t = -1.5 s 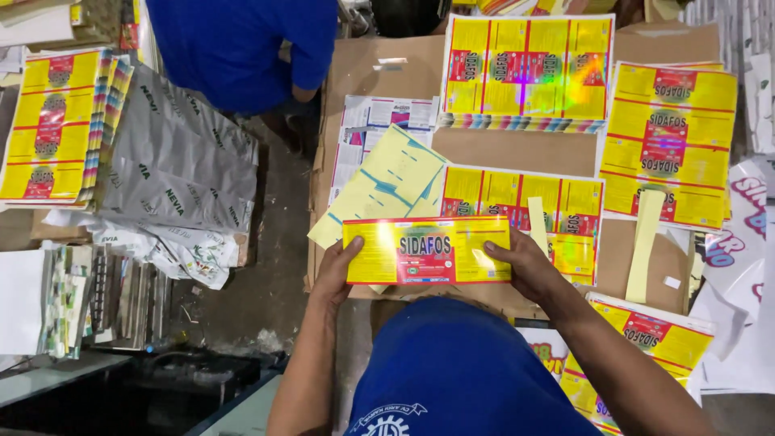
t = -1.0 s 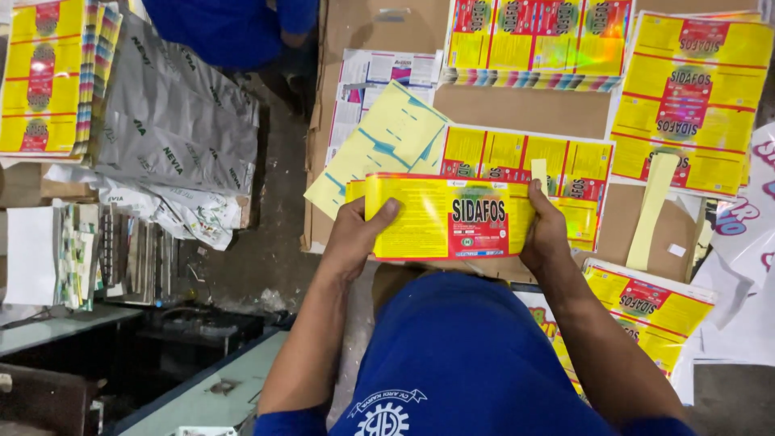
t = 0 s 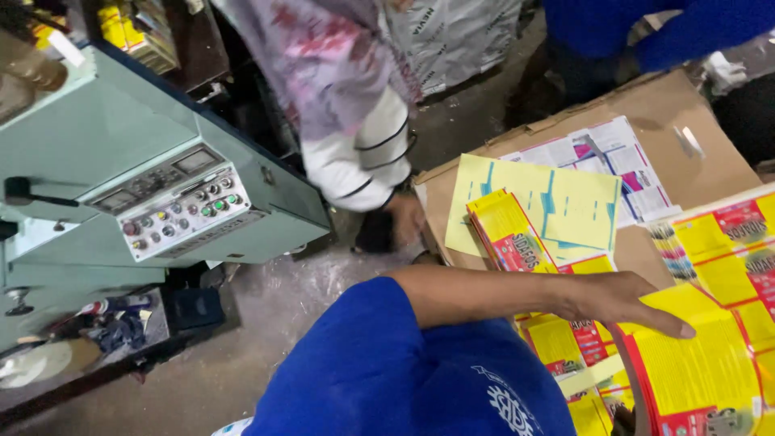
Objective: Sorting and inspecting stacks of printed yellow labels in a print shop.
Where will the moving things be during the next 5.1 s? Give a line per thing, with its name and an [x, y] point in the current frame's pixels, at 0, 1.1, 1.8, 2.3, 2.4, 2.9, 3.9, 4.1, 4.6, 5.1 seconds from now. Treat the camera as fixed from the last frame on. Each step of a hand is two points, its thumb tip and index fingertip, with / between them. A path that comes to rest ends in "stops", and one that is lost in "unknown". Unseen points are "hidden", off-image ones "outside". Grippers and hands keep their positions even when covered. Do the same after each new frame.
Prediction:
stack of yellow SIDAFOS labels: [696, 369] [729, 356] [653, 325] [645, 321] [641, 322] [642, 330] [660, 330] [662, 328] [655, 337] [645, 334]
left hand: [679, 334]/[678, 335] [695, 274]/[714, 287] [621, 245]/[649, 253] [615, 242]/[643, 250] [612, 245]/[639, 252] [620, 241]/[650, 252] [616, 241]/[643, 250] [619, 240]/[644, 245] [623, 249]/[649, 258] [618, 247]/[644, 255]
right hand: [676, 386]/[654, 355] [723, 370]/[700, 322] [677, 349]/[658, 329] [681, 365]/[658, 336] [678, 365]/[656, 336] [677, 376]/[658, 342] [746, 377]/[699, 321] [759, 381]/[704, 324] [741, 386]/[693, 335] [708, 396]/[672, 352]

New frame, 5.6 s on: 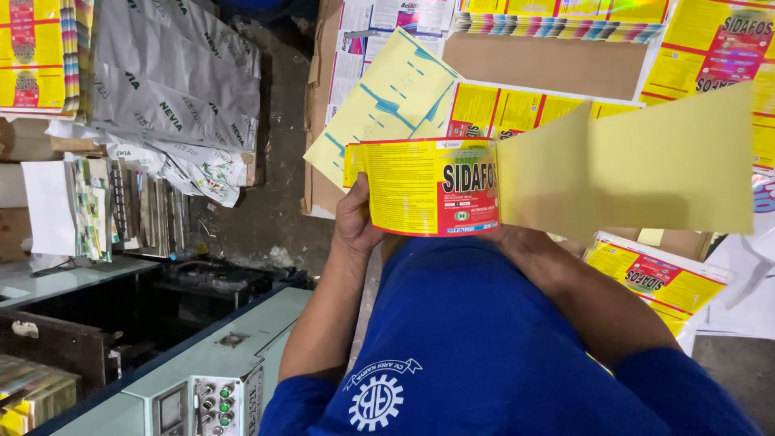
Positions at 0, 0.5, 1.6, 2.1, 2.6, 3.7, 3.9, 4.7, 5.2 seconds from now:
right hand: [513, 153]/[465, 155] [501, 142]/[455, 154] [500, 176]/[476, 174] [478, 184]/[464, 175] [494, 160]/[456, 161] [505, 151]/[463, 159] [508, 150]/[463, 155] [505, 166]/[471, 168] [494, 178]/[467, 173]

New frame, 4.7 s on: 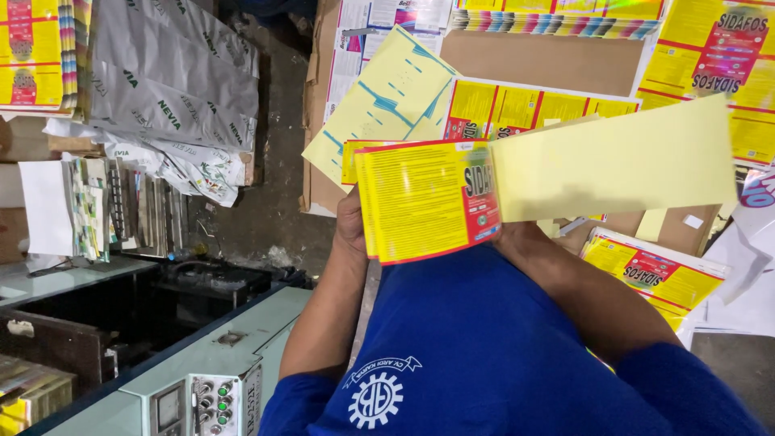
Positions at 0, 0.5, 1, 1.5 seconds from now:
right hand: [505, 166]/[471, 168] [494, 178]/[467, 173] [483, 184]/[464, 173] [499, 169]/[469, 168]

